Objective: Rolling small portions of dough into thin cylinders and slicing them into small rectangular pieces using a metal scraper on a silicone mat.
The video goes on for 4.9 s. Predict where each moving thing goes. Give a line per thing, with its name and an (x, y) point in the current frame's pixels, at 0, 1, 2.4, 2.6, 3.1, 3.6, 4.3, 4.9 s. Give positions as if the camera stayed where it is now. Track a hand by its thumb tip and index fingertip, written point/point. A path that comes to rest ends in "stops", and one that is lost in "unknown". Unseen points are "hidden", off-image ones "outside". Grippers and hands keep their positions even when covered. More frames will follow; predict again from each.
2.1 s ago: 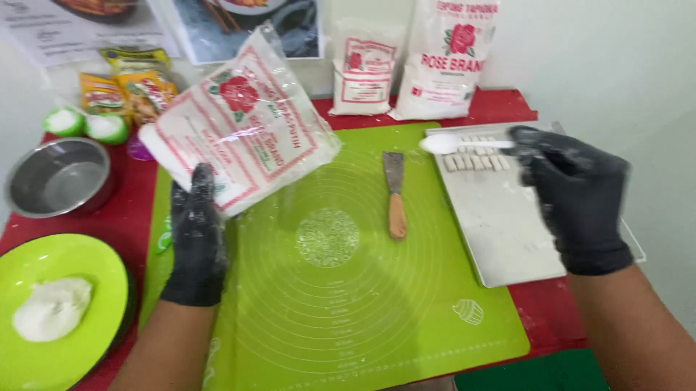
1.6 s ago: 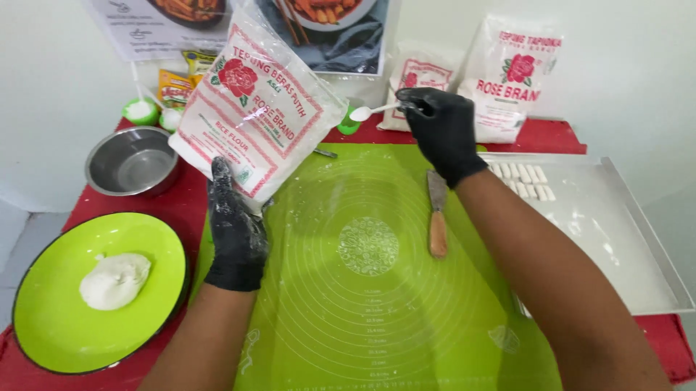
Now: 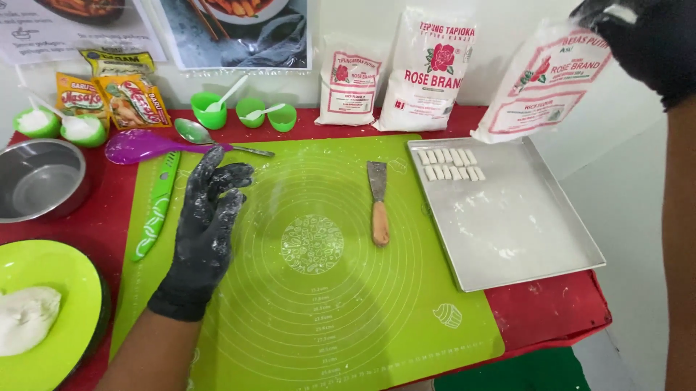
Rose Brand rice flour bag: (547, 80) (492, 88) stops
left hand: (234, 197)/(216, 152) (231, 203)/(218, 161) (241, 209)/(231, 162) stops

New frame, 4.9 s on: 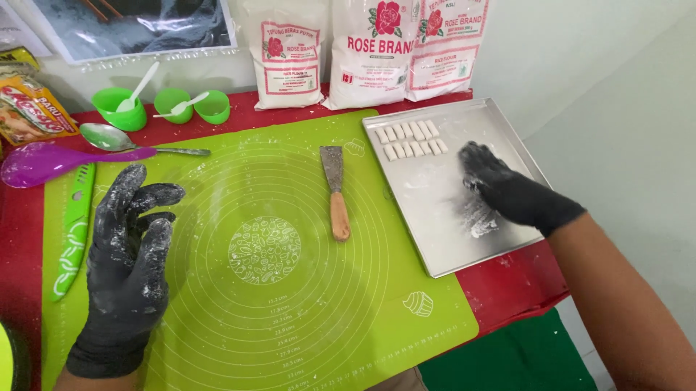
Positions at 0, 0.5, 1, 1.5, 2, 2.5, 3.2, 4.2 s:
left hand: (159, 226)/(136, 176) (157, 227)/(133, 178) (161, 228)/(140, 179) (159, 229)/(137, 179) (155, 228)/(133, 178) (153, 227)/(133, 177) (151, 227)/(135, 178) (143, 227)/(132, 177)
right hand: (476, 187)/(464, 158) (464, 158)/(450, 141) (426, 227)/(414, 182) (478, 242)/(461, 202) (480, 139)/(463, 130) (510, 190)/(485, 176) (448, 282)/(429, 229) (440, 245)/(410, 206)

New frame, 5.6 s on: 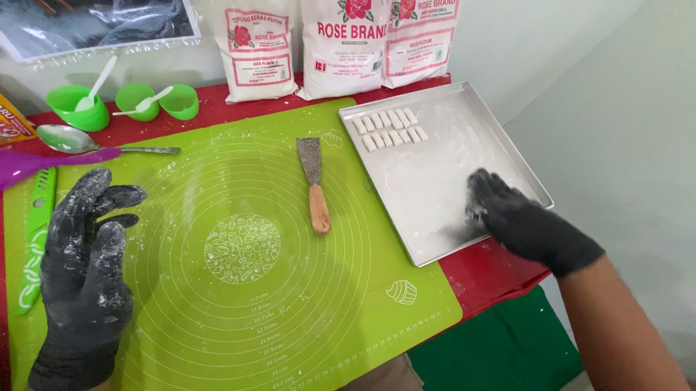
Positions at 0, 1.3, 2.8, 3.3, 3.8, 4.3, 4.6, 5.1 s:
left hand: (111, 231)/(99, 181) (117, 232)/(110, 182) stops
right hand: (483, 215)/(470, 188) (469, 205)/(456, 169) (457, 202)/(439, 178) (454, 203)/(431, 185) (436, 214)/(411, 195) (449, 194)/(445, 192) (465, 214)/(438, 208) (431, 249)/(405, 224)

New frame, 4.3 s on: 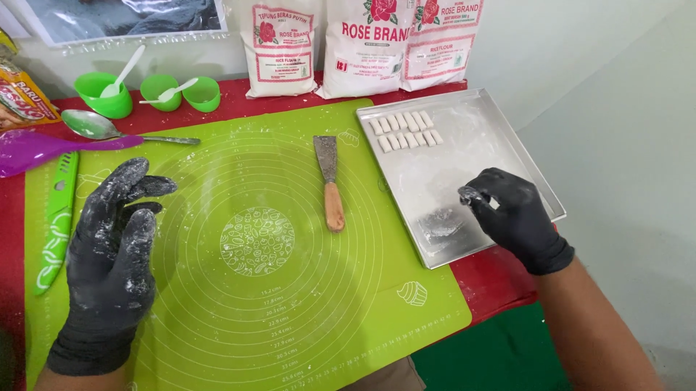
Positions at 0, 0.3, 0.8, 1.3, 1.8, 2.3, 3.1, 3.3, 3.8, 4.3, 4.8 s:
right hand: (463, 197)/(459, 195) (478, 218)/(452, 210) (444, 251)/(419, 224) (408, 207)/(388, 173) (433, 197)/(417, 164) (452, 243)/(422, 209) (478, 266)/(458, 230) (510, 235)/(493, 216) (480, 169)/(475, 155) (476, 127)/(467, 122) (514, 238)/(493, 225)

